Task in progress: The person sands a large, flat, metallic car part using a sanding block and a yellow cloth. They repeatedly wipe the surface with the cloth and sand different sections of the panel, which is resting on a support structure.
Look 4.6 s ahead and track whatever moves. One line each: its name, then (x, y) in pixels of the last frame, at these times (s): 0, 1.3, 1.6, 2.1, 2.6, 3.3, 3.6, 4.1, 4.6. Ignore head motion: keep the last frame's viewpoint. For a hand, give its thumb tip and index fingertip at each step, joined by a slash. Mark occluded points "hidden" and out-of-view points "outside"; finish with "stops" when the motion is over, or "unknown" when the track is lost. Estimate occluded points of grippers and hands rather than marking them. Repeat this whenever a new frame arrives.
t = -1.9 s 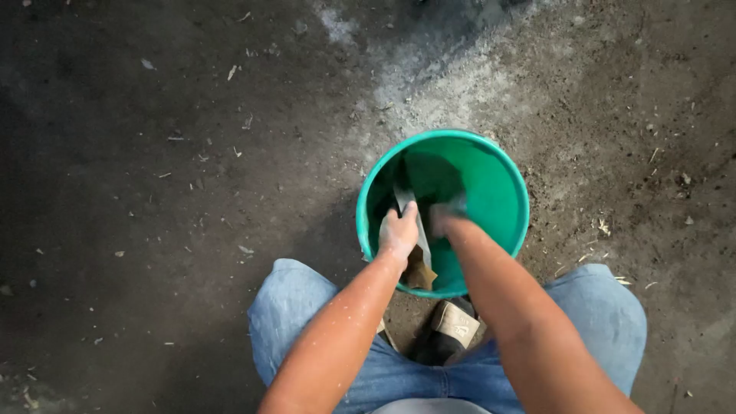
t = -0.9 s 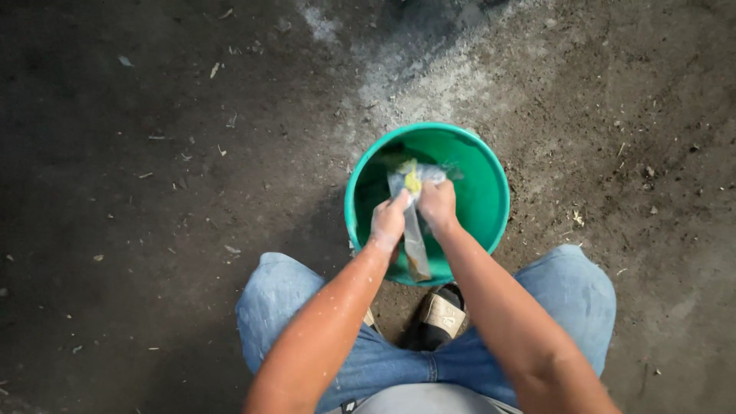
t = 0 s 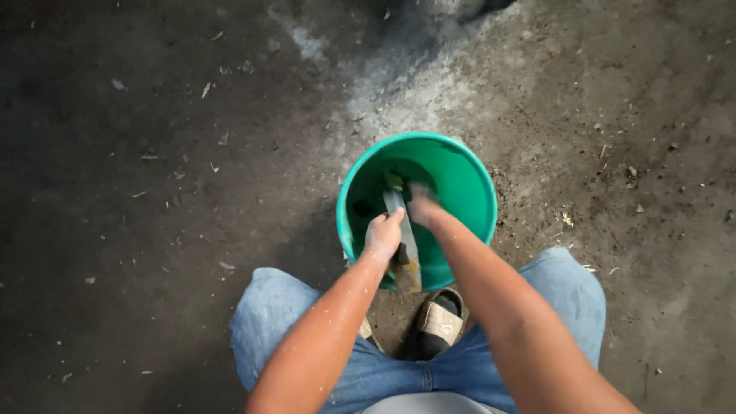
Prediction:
dark sanding block with yellow sandpaper: (403, 233) (410, 232) (403, 236) (395, 231) (515, 277) hidden hidden hidden hidden
yellow and dark blue cloth: (403, 186) (409, 189) (409, 184) (415, 200) (703, 214) hidden hidden hidden hidden
left hand: (401, 209)/(401, 218) (404, 212)/(417, 212) (396, 210)/(402, 213) (391, 208)/(396, 215) (482, 252)/(523, 246) unknown
right hand: (405, 203)/(412, 183) (424, 183)/(424, 187) (430, 163)/(433, 166) (414, 204)/(414, 189) (645, 302)/outside unknown

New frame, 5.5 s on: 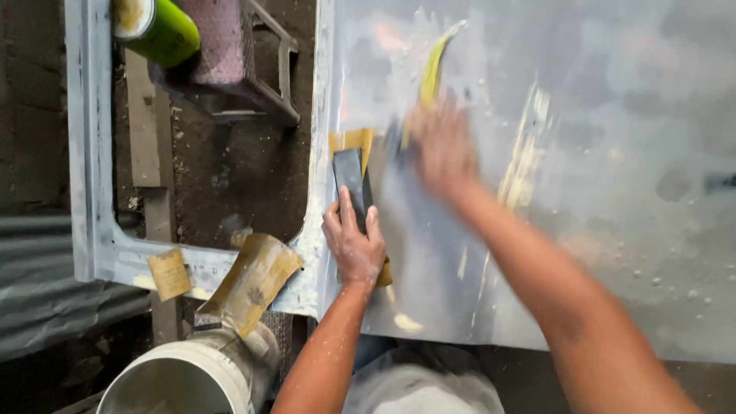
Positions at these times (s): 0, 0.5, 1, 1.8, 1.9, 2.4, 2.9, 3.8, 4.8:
dark sanding block with yellow sandpaper: (354, 195) (369, 189) (318, 194) (284, 224) (297, 227) (324, 232) (350, 229) (370, 251) (463, 224)
yellow and dark blue cloth: (425, 98) (425, 34) (360, 184) (331, 236) (339, 239) (430, 92) (395, 287) (556, 296) (444, 127)
left hand: (374, 210)/(341, 188) (382, 214)/(356, 187) (338, 224)/(304, 202) (310, 245)/(272, 229) (319, 250)/(281, 232) (341, 258)/(308, 234) (357, 258)/(338, 225) (369, 283)/(362, 246) (425, 203)/(430, 173)
right hand: (415, 156)/(415, 110) (425, 58)/(431, 5) (387, 183)/(356, 182) (338, 279)/(319, 250) (363, 267)/(327, 251) (407, 135)/(414, 97) (400, 325)/(388, 297) (520, 302)/(552, 287) (458, 254)/(459, 187)

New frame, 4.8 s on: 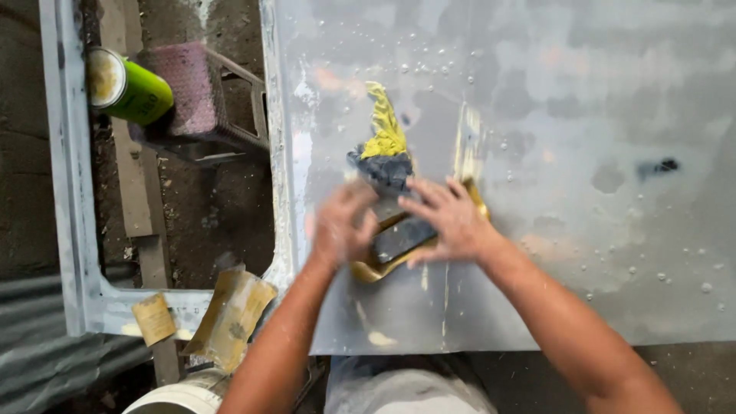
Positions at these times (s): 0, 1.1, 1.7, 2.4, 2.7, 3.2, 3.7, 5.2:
dark sanding block with yellow sandpaper: (412, 235) (464, 104) (496, 98) (500, 96) (500, 99) (490, 101) (423, 215) (515, 236)
yellow and dark blue cloth: (383, 149) (348, 48) (342, 47) (333, 91) (348, 96) (338, 130) (359, 287) (395, 303)
left hand: (377, 219)/(378, 191) (365, 48)/(342, 18) (353, 51)/(335, 26) (342, 103)/(329, 71) (364, 113)/(360, 92) (340, 141)/(333, 114) (369, 320)/(374, 289) (413, 334)/(397, 298)
right hand: (411, 263)/(404, 201) (451, 133)/(480, 105) (471, 119)/(503, 102) (474, 122)/(503, 102) (476, 123)/(505, 105) (474, 128)/(497, 106) (435, 251)/(435, 221) (502, 260)/(521, 239)

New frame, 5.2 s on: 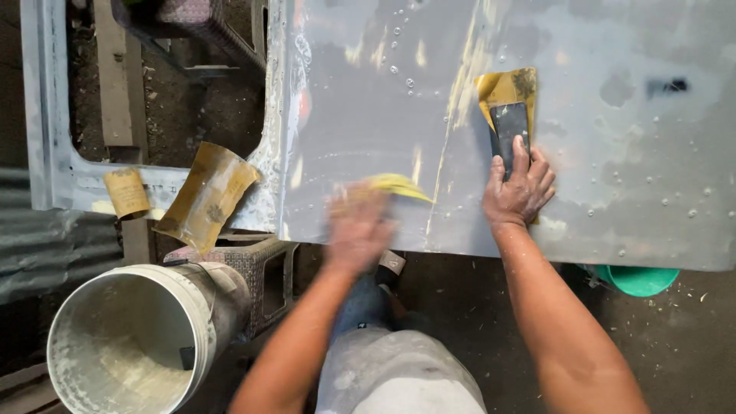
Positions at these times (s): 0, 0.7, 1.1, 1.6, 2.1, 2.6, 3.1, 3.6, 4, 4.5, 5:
dark sanding block with yellow sandpaper: (511, 136) (512, 130) (520, 82) (530, 60) (618, 59) (616, 55) (613, 59) (596, 60) (637, 99) (644, 104) (617, 148)
yellow and dark blue cloth: (379, 192) (427, 166) outside outside outside (529, 96) outside (526, 34) (551, 163) (497, 63) (481, 180)
left hand: (394, 226)/(383, 188) (425, 194)/(434, 165) outside outside outside (516, 135)/(536, 108) (562, 45)/(564, 7) (530, 62)/(527, 30) (550, 211)/(555, 179) (504, 90)/(492, 57) (500, 217)/(488, 185)
right hand: (494, 162)/(517, 139) (495, 163)/(520, 137) (510, 117)/(535, 88) (517, 95)/(544, 66) (590, 89)/(626, 67) (590, 87)/(624, 66) (587, 89)/(622, 68) (579, 95)/(607, 68) (631, 135)/(653, 102) (629, 142)/(657, 111) (605, 183)/(631, 157)

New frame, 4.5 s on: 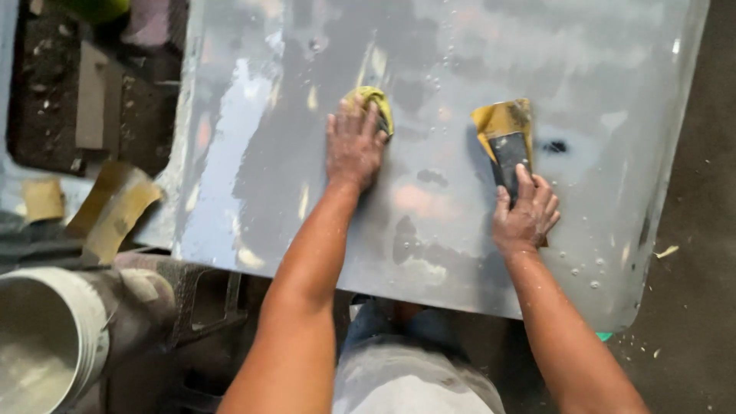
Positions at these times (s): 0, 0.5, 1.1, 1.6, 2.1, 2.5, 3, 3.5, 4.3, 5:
dark sanding block with yellow sandpaper: (511, 161) (485, 200) (508, 221) (616, 201) (640, 200) (632, 201) (553, 183) (545, 174) (545, 172) (423, 152)
yellow and dark blue cloth: (370, 112) (353, 219) (447, 227) (464, 214) (569, 187) (521, 231) (382, 165) (474, 51) (231, 148) (262, 190)
left hand: (378, 136)/(366, 105) (370, 257)/(359, 225) (474, 274)/(466, 238) (473, 239)/(471, 208) (578, 224)/(579, 191) (524, 264)/(520, 231) (402, 175)/(374, 155) (497, 75)/(482, 38) (241, 154)/(217, 138) (269, 207)/(253, 185)
right hand: (500, 195)/(521, 169) (476, 233)/(497, 210) (509, 254)/(523, 229) (602, 229)/(628, 209) (620, 228)/(648, 211) (618, 228)/(646, 210) (541, 214)/(577, 187) (530, 200)/(574, 180) (527, 198)/(566, 176) (414, 182)/(448, 154)

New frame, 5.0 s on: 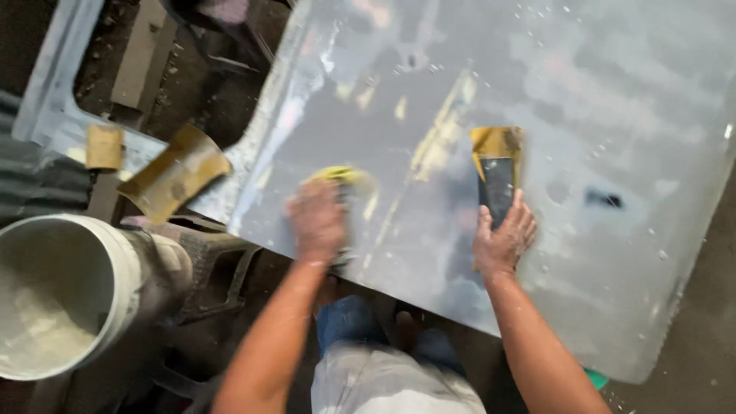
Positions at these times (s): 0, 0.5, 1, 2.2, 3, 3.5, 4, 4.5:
dark sanding block with yellow sandpaper: (498, 184) (436, 118) (433, 119) (494, 127) (496, 125) (494, 125) (495, 133) (489, 161)
yellow and dark blue cloth: (336, 187) (306, 115) (323, 9) (413, 87) (444, 96) outside (273, 112) (330, 199)
left hand: (339, 206)/(327, 181) (315, 144)/(320, 122) (333, 50)/(335, 24) (400, 134)/(424, 108) (426, 112)/(450, 102) outside (282, 134)/(274, 112) (347, 213)/(346, 198)
right hand: (482, 210)/(523, 191) (422, 148)/(462, 131) (421, 152)/(460, 134) (472, 157)/(500, 142) (471, 161)/(499, 143) (470, 159)/(497, 142) (468, 160)/(500, 143) (413, 248)/(421, 234)

